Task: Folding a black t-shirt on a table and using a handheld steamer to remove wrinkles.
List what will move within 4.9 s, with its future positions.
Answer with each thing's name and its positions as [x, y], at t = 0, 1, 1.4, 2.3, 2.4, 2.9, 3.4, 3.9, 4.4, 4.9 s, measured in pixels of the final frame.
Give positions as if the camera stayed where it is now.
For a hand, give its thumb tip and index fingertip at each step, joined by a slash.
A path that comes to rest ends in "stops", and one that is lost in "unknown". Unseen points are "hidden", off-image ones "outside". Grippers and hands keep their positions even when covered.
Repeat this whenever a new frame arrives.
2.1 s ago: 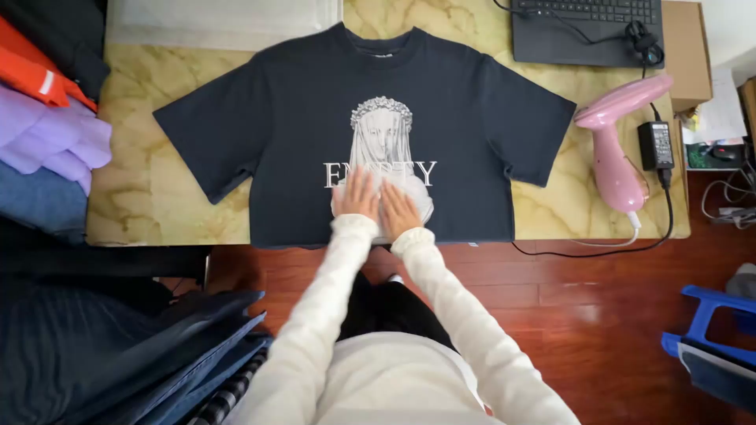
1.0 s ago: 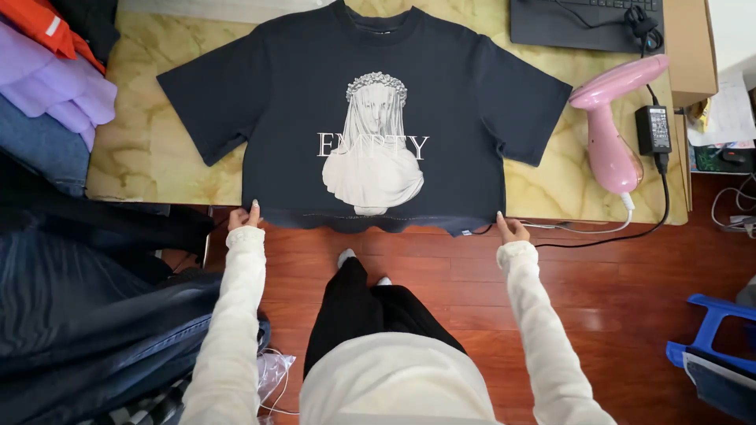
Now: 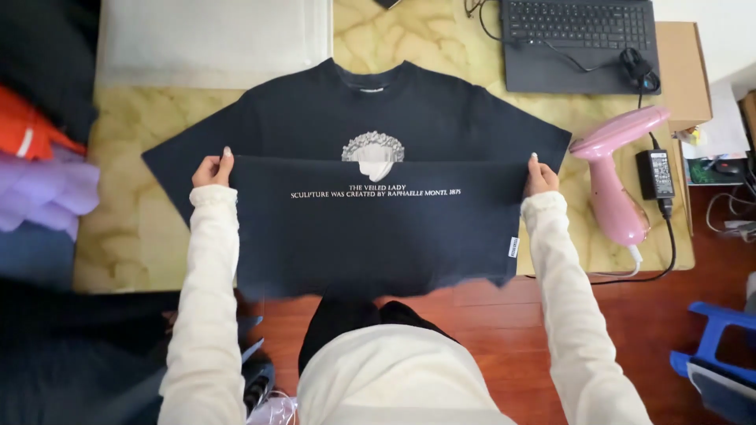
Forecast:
black printed t-shirt: [376, 189] [370, 174] [369, 168] stops
left hand: [228, 152]/[227, 161] [255, 138]/[246, 132] [344, 142]/[337, 124] [382, 169]/[377, 148] [391, 174]/[390, 150] [369, 169]/[361, 148] [488, 188]/[491, 166] [461, 195]/[477, 176] [490, 169]/[499, 154] [446, 171]/[446, 148]
right hand: [534, 158]/[527, 171] [498, 146]/[508, 140] [386, 157]/[389, 135] [393, 166]/[394, 143] [392, 172]/[396, 148] [471, 180]/[487, 159] [527, 228]/[529, 213] [482, 188]/[490, 175] [472, 229]/[492, 210] [455, 173]/[459, 155]

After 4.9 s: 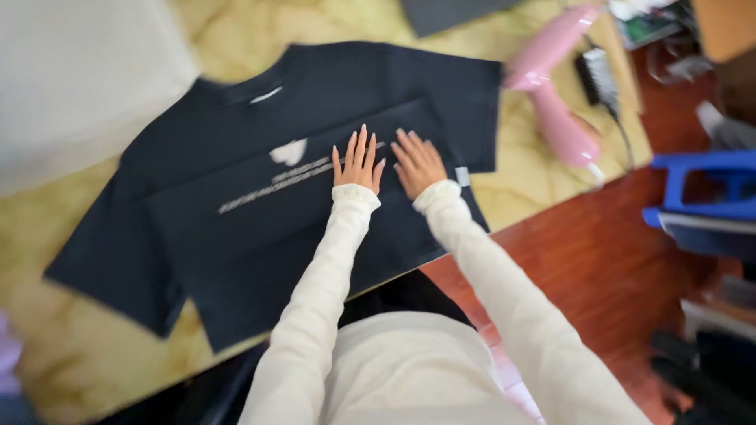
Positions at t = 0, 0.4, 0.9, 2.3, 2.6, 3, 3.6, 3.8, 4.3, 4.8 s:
left hand: [385, 162]/[376, 137] [204, 209]/[175, 194] [284, 194]/[255, 175] [284, 266]/[253, 253] [244, 301]/[214, 284] [297, 271]/[272, 249] [298, 230]/[264, 223] [330, 216]/[309, 201] [297, 192]/[265, 187] [271, 172]/[244, 154]
right hand: [395, 163]/[391, 144] [389, 164]/[385, 139] [351, 152]/[353, 123] [360, 244]/[358, 215] [423, 225]/[434, 191] [341, 255]/[342, 226] [339, 218]/[337, 196] [331, 205]/[324, 184] [397, 153]/[413, 121] [395, 153]/[406, 120]

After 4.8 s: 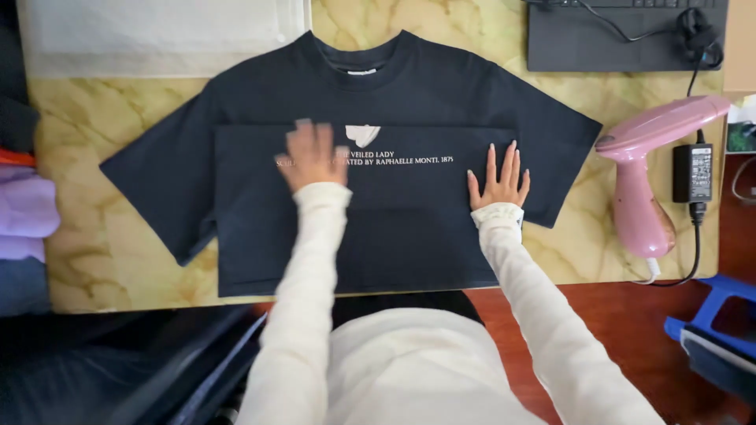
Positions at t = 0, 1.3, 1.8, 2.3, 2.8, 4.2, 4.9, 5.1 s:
pink handheld steamer: [635, 177] [635, 177] [640, 173] [620, 148] [506, 209] [499, 177] [457, 204] [503, 200]
left hand: [342, 148]/[325, 123] [451, 155]/[448, 137] [622, 207]/[616, 195] [500, 218]/[493, 209] [323, 202]/[313, 194] [310, 167]/[303, 140] [360, 160]/[355, 136] [360, 161]/[356, 136]
right hand: [467, 175]/[492, 148] [606, 250]/[626, 243] [675, 249]/[700, 237] [608, 199]/[639, 175] [478, 234]/[502, 198] [487, 157]/[493, 160] [444, 191]/[451, 187] [497, 179]/[500, 182]

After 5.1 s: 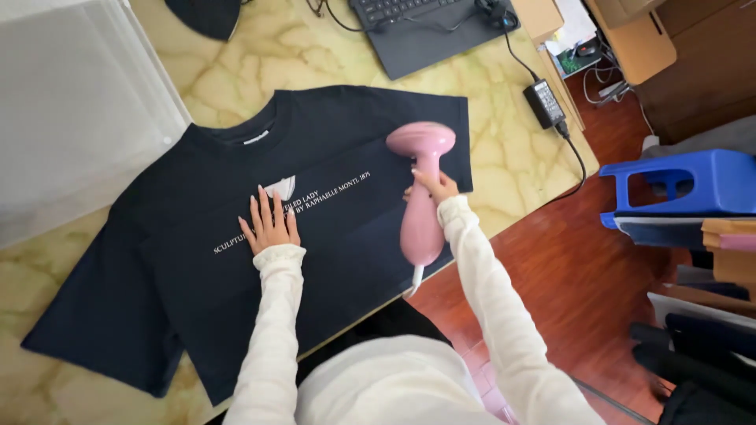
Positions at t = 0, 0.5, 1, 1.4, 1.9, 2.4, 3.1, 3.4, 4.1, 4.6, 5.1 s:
pink handheld steamer: [424, 187] [385, 223] [378, 246] [435, 198] [357, 226] [396, 180] [348, 263] [426, 236] [359, 307] [460, 257] [397, 307]
left hand: [292, 211]/[277, 192] [305, 210]/[298, 191] [318, 212]/[313, 190] [329, 216]/[317, 195] [282, 205]/[274, 189] [282, 199]/[268, 180] [273, 229]/[268, 206] [292, 226]/[275, 206] [291, 278]/[285, 253] [318, 272]/[301, 252] [319, 283]/[313, 261]
right hand: [408, 173]/[413, 174] [369, 231]/[373, 212] [358, 241]/[360, 231] [425, 181]/[432, 178] [338, 230]/[345, 212] [381, 169]/[388, 171] [331, 267]/[330, 252] [406, 226]/[411, 225] [347, 306]/[347, 289] [442, 239]/[449, 240] [388, 305]/[386, 288]

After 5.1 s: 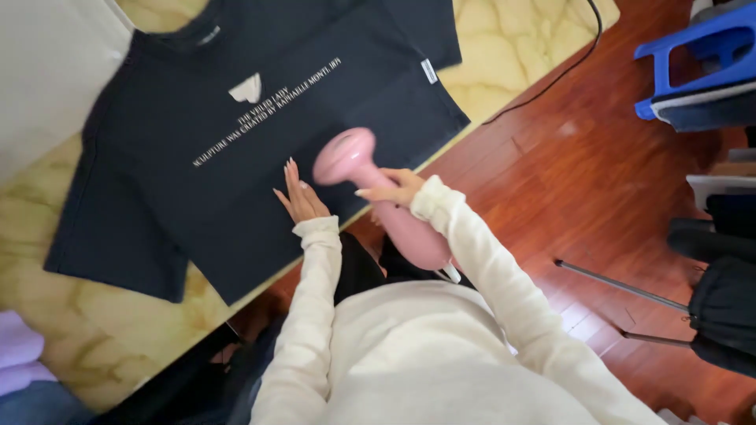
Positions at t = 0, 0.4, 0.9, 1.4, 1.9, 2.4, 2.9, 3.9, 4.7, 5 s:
pink handheld steamer: [380, 195] [482, 161] [534, 179] [644, 260] [634, 320] [588, 222] [451, 148] [370, 126] [212, 242] [280, 179]
left hand: [301, 185]/[291, 164] [330, 176]/[310, 158] [374, 151]/[367, 140] [551, 152]/[546, 145] [577, 213]/[575, 216] [577, 189]/[561, 190] [461, 140]/[437, 131] [368, 82]/[352, 94] [182, 207]/[179, 230] [247, 146]/[231, 164]
right hand: [370, 193]/[371, 181] [473, 148]/[480, 145] [522, 165]/[521, 153] [634, 238]/[641, 229] [633, 295]/[653, 299] [596, 210]/[597, 207] [469, 122]/[460, 132] [388, 60]/[373, 41] [380, 83]/[372, 58] [386, 77]/[383, 50]

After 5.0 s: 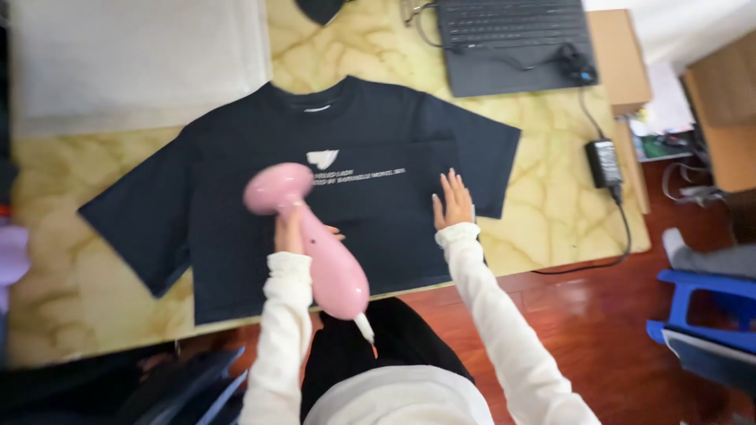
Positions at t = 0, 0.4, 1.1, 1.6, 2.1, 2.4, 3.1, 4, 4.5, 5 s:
pink handheld steamer: [310, 234] [405, 249] [422, 318] [490, 371] [452, 319] [361, 281] [374, 225] [391, 206] [294, 205] [268, 200]
left hand: [301, 199]/[280, 202] [419, 196]/[389, 189] [459, 299]/[439, 270] [529, 361]/[509, 324] [479, 285]/[448, 263] [371, 247]/[347, 241] [374, 195]/[359, 197] [401, 173]/[381, 175] [289, 177]/[280, 187] [271, 165]/[246, 174]
right hand: [435, 196]/[442, 176] [488, 212]/[487, 202] [545, 363]/[539, 349] outside/[586, 418] [577, 292]/[561, 283] [440, 216]/[430, 213] [394, 180]/[401, 158] [432, 164]/[434, 147] [429, 166]/[434, 148] [417, 168]/[427, 147]

